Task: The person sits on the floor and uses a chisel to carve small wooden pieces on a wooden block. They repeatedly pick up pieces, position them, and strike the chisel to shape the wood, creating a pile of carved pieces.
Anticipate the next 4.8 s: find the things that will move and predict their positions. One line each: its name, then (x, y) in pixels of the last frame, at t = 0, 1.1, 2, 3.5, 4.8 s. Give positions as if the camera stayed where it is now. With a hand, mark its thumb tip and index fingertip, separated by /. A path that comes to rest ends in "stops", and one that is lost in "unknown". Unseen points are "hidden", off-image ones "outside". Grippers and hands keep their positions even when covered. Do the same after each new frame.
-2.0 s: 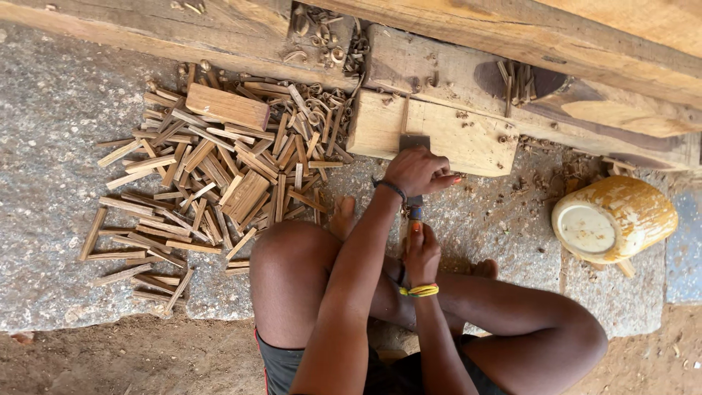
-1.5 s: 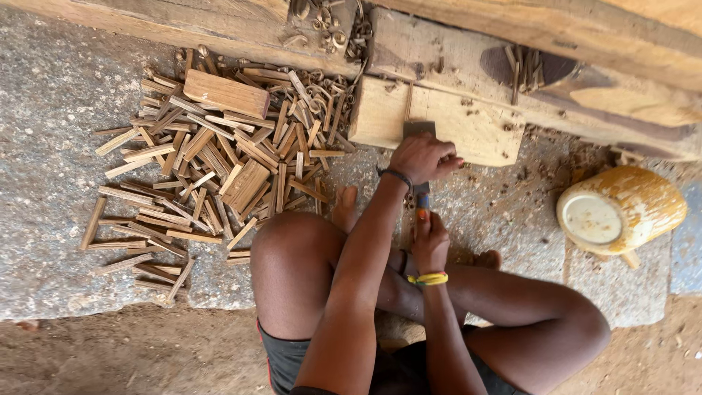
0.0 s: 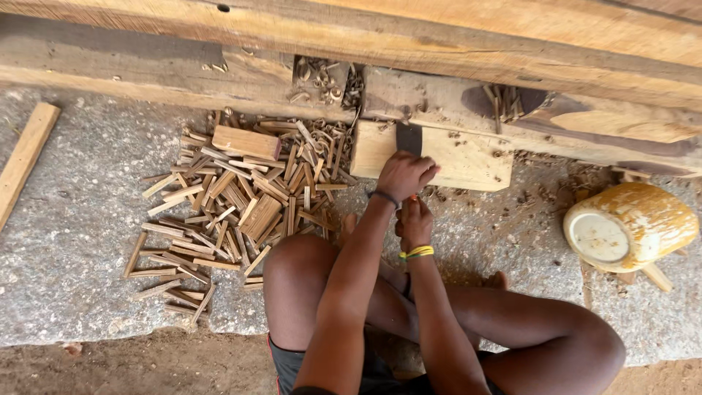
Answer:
wide-bladed chisel with wooden handle: (411, 176) (418, 212) (412, 179) (436, 214) (406, 207)
left hand: (436, 173)/(426, 173) (449, 189)/(436, 193) (449, 161)/(430, 162) (391, 159)/(379, 144) (435, 191)/(421, 188)
right hand: (412, 202)/(403, 201) (427, 233)/(419, 234) (415, 199)/(407, 206) (438, 237)/(428, 242) (413, 228)/(403, 237)

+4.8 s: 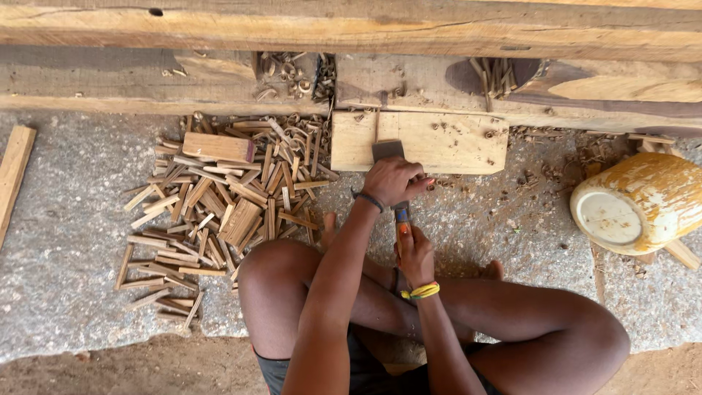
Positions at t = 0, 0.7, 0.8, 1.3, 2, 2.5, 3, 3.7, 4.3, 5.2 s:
wide-bladed chisel with wooden handle: (399, 202) (391, 174) (389, 170) (426, 165) (442, 194) (437, 192) (436, 188) (423, 182) stops
thin wooden stick: (376, 126) (376, 126) (376, 126) (376, 126) (367, 124) (430, 102) hidden hidden hidden hidden
left hand: (430, 181)/(417, 178) (425, 153)/(408, 150) (426, 153)/(409, 149) (418, 160)/(414, 146) (361, 134)/(354, 133) (436, 119)/(426, 122) (484, 88)/(465, 81) (346, 182)/(334, 168) (292, 177)/(279, 161) (230, 248)/(210, 238)
right hand: (406, 225)/(397, 234) (394, 195)/(387, 206) (392, 191)/(385, 205) (425, 196)/(409, 198) (441, 221)/(432, 226) (438, 220)/(431, 221) (433, 217)/(427, 219) (406, 208)/(409, 208) (409, 212)/(409, 212) (407, 213)/(410, 216)

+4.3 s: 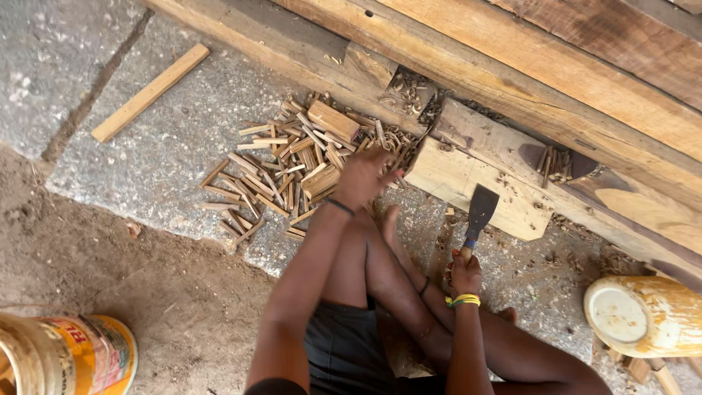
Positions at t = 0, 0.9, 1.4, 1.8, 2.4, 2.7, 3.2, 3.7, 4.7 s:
wide-bladed chisel with wooden handle: (473, 233) (474, 234) (468, 236) (471, 237) (461, 241) (470, 245) (471, 248) (473, 250) (466, 247)
thin wooden stick: hidden hidden hidden hidden hidden (446, 169) (469, 176) (467, 175) (463, 175)
short ridged wooden block: (321, 181) (321, 181) (311, 208) (313, 222) stops
left hand: (399, 175)/(392, 161) (311, 214)/(299, 199) (302, 219)/(299, 211) (301, 161)/(314, 149) (345, 178)/(339, 171) (438, 185)/(427, 182) (465, 180)/(450, 181) (458, 186)/(445, 187) (471, 181)/(453, 171)
right hand: (457, 254)/(455, 256) (455, 255)/(456, 258) (452, 253)/(453, 260) (449, 252)/(453, 264) (444, 260)/(450, 265) (458, 265)/(458, 267) (462, 271)/(461, 268) (461, 272)/(461, 269) (454, 269)/(455, 270)

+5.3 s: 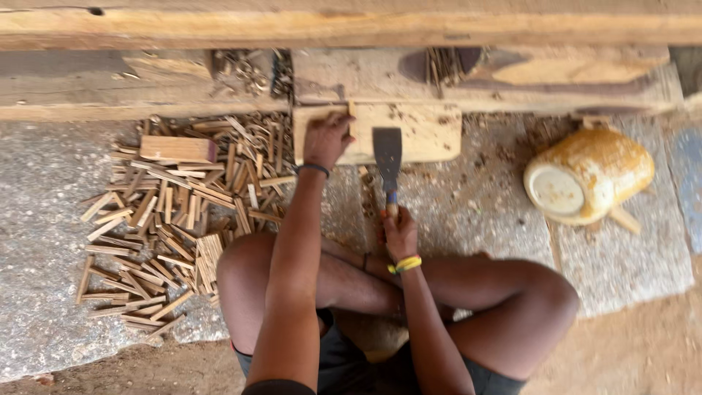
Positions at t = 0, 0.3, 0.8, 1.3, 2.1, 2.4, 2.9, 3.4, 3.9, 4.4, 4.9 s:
wide-bladed chisel with wooden handle: (391, 185) (390, 185) (389, 188) (393, 187) (384, 193) (385, 194) (385, 193) (381, 192) (375, 188) (371, 176) (376, 187)
left hand: (356, 143)/(354, 122) (360, 140)/(355, 122) (357, 145)/(354, 111) (407, 162)/(398, 123) (416, 178)/(409, 171) (417, 178)/(407, 172) (416, 178)/(408, 171) (412, 175)/(403, 170) (407, 167)/(388, 173) (405, 158)/(385, 164) (412, 169)/(394, 170)
right hand: (387, 216)/(386, 211) (387, 213)/(385, 211) (386, 217)/(387, 213) (394, 215)/(393, 208) (395, 214)/(387, 212) (396, 215)/(387, 214) (395, 215)/(387, 212) (391, 217)/(383, 214) (379, 207)/(373, 216) (374, 196)/(370, 206) (382, 207)/(373, 210)

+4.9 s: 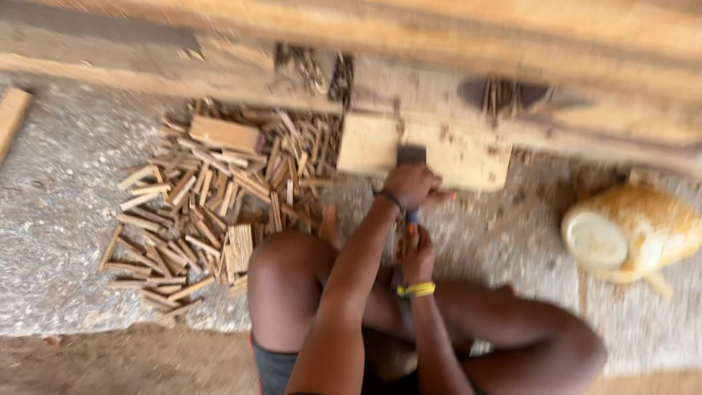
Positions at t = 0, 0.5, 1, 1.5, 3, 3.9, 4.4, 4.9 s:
wide-bladed chisel with wooden handle: (411, 204) (412, 185) (407, 192) (401, 164) (428, 209) (427, 208) (423, 209) (418, 207)
left hand: (453, 194)/(431, 190) (450, 177)/(428, 174) (447, 175)/(421, 176) (433, 140)/(420, 141) (461, 192)/(454, 188) (460, 191)/(439, 193) (457, 197)/(435, 193) (456, 196)/(433, 191)
right hand: (414, 227)/(403, 227) (414, 211)/(405, 211) (406, 212)/(397, 215) (396, 186)/(390, 193) (439, 232)/(427, 232) (436, 232)/(425, 235) (430, 231)/(421, 239) (423, 230)/(416, 231)

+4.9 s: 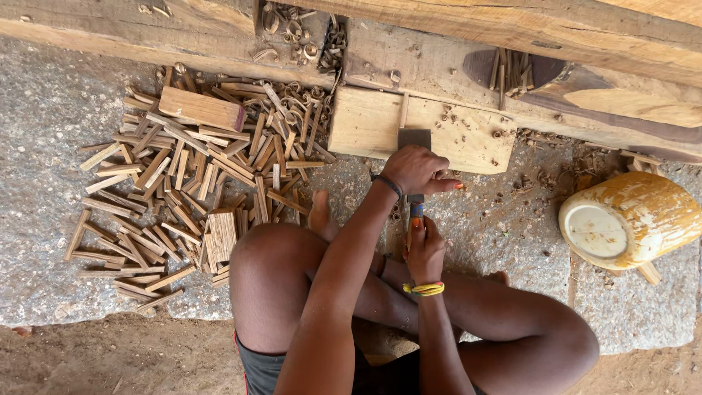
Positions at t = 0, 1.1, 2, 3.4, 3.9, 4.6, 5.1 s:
wide-bladed chisel with wooden handle: (416, 195) (417, 161) (426, 194) (421, 200) (418, 199) (406, 170) (409, 157)
left hand: (458, 186)/(432, 178) (464, 155)/(434, 146) (404, 144)/(400, 119) (454, 186)/(454, 156) (452, 192)/(434, 183) (441, 154)/(429, 149) (451, 147)/(435, 139)
right hand: (421, 221)/(412, 221) (416, 182)/(407, 190) (427, 216)/(415, 217) (428, 226)/(417, 222) (427, 227)/(413, 230) (410, 195)/(398, 198) (410, 180)/(398, 191)

